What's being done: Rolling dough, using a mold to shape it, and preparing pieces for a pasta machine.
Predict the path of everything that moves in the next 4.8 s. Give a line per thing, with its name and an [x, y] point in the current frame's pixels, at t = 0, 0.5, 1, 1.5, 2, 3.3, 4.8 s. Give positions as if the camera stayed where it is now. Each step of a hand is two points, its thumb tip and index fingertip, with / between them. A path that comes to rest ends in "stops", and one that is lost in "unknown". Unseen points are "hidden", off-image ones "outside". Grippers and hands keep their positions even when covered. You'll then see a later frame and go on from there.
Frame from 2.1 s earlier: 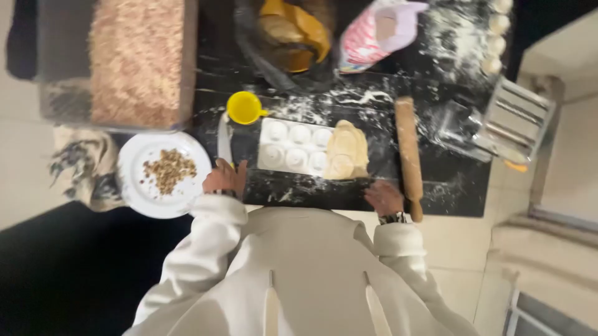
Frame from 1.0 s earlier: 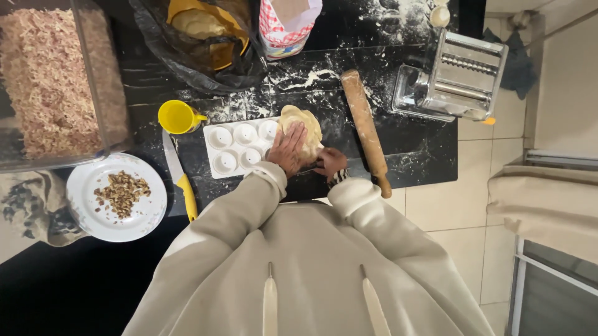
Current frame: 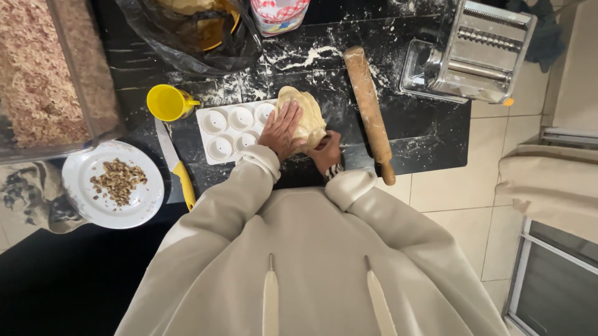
white plastic ravioli mold: [250, 130] [251, 129] [253, 131] [243, 129] [235, 132] stops
sheet of dough: [301, 119] [303, 118] [303, 115] [284, 110] [261, 106] [183, 126] outside
left hand: [307, 141]/[300, 108] [307, 139]/[299, 107] [302, 137]/[291, 102] [265, 152]/[237, 114] [266, 133]/[220, 82] [120, 132]/[160, 100] [250, 166]/[252, 148]
right hand: [305, 148]/[328, 131] [312, 150]/[332, 134] [315, 137]/[314, 128] [293, 114]/[290, 106] [259, 129]/[247, 116] [114, 166]/[107, 135] [329, 155]/[328, 149]

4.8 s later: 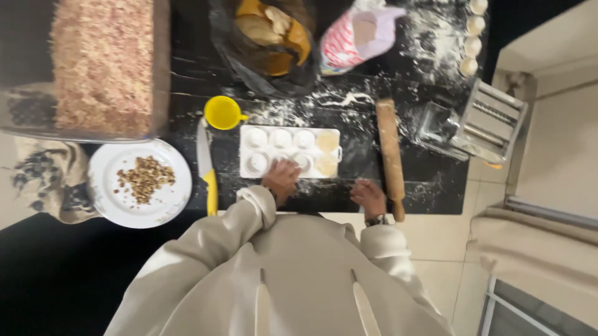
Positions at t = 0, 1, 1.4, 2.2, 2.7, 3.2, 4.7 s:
white plastic ravioli mold: [290, 153] [382, 162] [373, 166] [388, 168] [384, 161] [396, 159] [331, 166]
round ravioli: [327, 141] [408, 139] hidden hidden [360, 143] stops
left hand: [295, 186]/[300, 170] [388, 187]/[384, 174] [366, 164]/[366, 164] [311, 161]/[324, 160] [299, 160]/[313, 159] [296, 156]/[306, 155] [313, 183]/[307, 163]
right hand: [361, 187]/[359, 182] [353, 186]/[356, 171] [388, 168]/[377, 168] [400, 171]/[393, 178] [399, 167]/[391, 171] [406, 166]/[399, 171] [357, 196]/[358, 179]

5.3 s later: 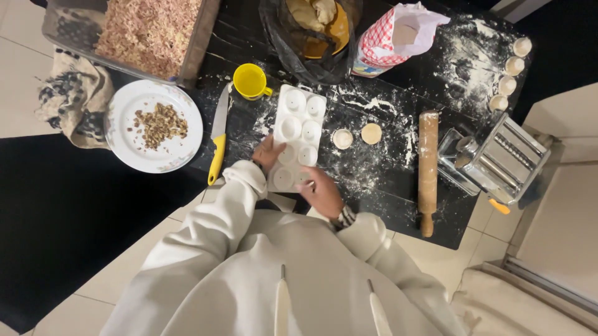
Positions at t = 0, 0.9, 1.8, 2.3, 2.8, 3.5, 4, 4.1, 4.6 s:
white plastic ravioli mold: [297, 140] [295, 128] [284, 129] stops
round ravioli: [371, 133] [373, 126] [364, 136] [335, 151] [337, 155] [345, 159] [370, 174] [371, 171] [409, 199]
left hand: [284, 145]/[281, 137] [277, 137]/[264, 119] [300, 149]/[298, 138] [320, 137]/[334, 142] [322, 143]/[334, 144] [341, 156]/[346, 153] [362, 168]/[366, 165] [367, 168]/[370, 165] [392, 190]/[397, 170]
right hand: [298, 186]/[300, 166] [370, 128]/[376, 120] [356, 138]/[371, 126] [337, 159]/[338, 156] [326, 166]/[358, 143] [337, 169]/[363, 152] [357, 181]/[389, 167] [368, 186]/[399, 169] [407, 195]/[394, 181]

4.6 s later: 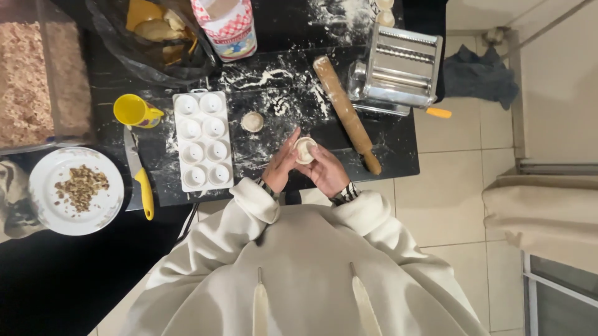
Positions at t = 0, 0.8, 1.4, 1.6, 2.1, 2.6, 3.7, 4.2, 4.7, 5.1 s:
round ravioli: [305, 150] [329, 139] [319, 137] [312, 141] [306, 138] [302, 138] [350, 165] [455, 208] [510, 147] [514, 78]
left hand: [294, 150]/[297, 129] [309, 162]/[311, 138] [304, 161]/[300, 142] [298, 158]/[296, 139] [292, 161]/[292, 137] [284, 168]/[286, 143] [317, 170]/[323, 153] [419, 197]/[419, 175] [473, 142]/[471, 124] [471, 80]/[465, 63]
right hand: [315, 148]/[302, 141] [332, 140]/[323, 133] [328, 134]/[318, 129] [321, 139]/[311, 133] [309, 139]/[304, 135] [307, 141]/[305, 134] [353, 166]/[351, 159] [449, 203]/[441, 196] [504, 145]/[490, 141] [508, 86]/[493, 84]

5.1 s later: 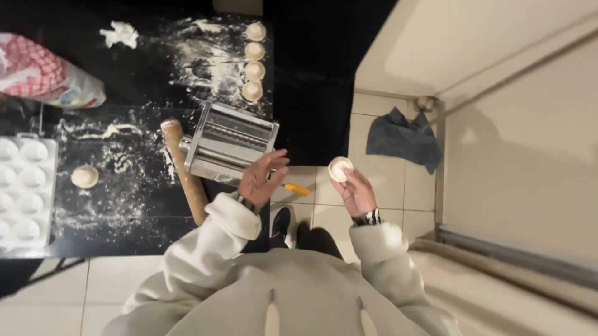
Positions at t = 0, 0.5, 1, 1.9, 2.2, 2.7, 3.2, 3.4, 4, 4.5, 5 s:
round ravioli: [340, 169] [300, 109] [264, 111] [261, 109] [261, 109] [261, 109] [261, 109] hidden hidden hidden hidden
left hand: [285, 169]/[282, 150] [251, 107]/[247, 98] [247, 111]/[246, 105] [255, 107]/[248, 99] [257, 111]/[250, 102] [253, 89]/[243, 76] [245, 134]/[238, 130] [227, 202]/[222, 199] outside/[152, 328] [60, 237]/[70, 238] outside/[4, 220]
right hand: [348, 171]/[340, 165] [302, 117]/[301, 109] [267, 124]/[269, 114] [276, 104]/[277, 95] [277, 105]/[278, 95] [278, 98]/[278, 87] [272, 104]/[267, 86] [246, 166]/[235, 148] [182, 285]/[170, 272] [98, 226]/[96, 213] [29, 216]/[24, 197]

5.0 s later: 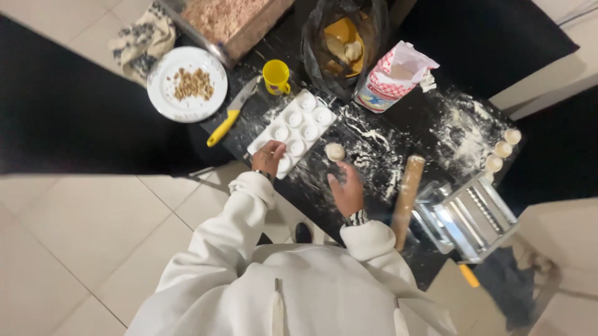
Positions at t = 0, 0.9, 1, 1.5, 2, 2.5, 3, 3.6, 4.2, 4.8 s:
round ravioli: [335, 151] [335, 151] [335, 151] [335, 151] [335, 151] [335, 149] [334, 146] [334, 149] [344, 143] [330, 143]
yellow-handled knife: [235, 110] [244, 114] [258, 122] [343, 194] [339, 186] [332, 181] [332, 178] [351, 185] [273, 121] [259, 110]
left hand: [284, 147]/[283, 151] [230, 141]/[226, 135] [243, 148]/[241, 140] [310, 168]/[317, 145] [330, 156]/[332, 136] [326, 160]/[330, 138] [330, 142]/[332, 138] [334, 154]/[339, 144] [349, 144]/[349, 139] [333, 145]/[336, 140]
right hand: [331, 177]/[339, 163] [259, 144]/[267, 140] [250, 142]/[256, 136] [345, 198]/[351, 190] [343, 190]/[345, 182] [335, 183]/[336, 174] [335, 183]/[336, 172] [350, 193]/[356, 183] [295, 167]/[302, 155] [289, 160]/[293, 153]

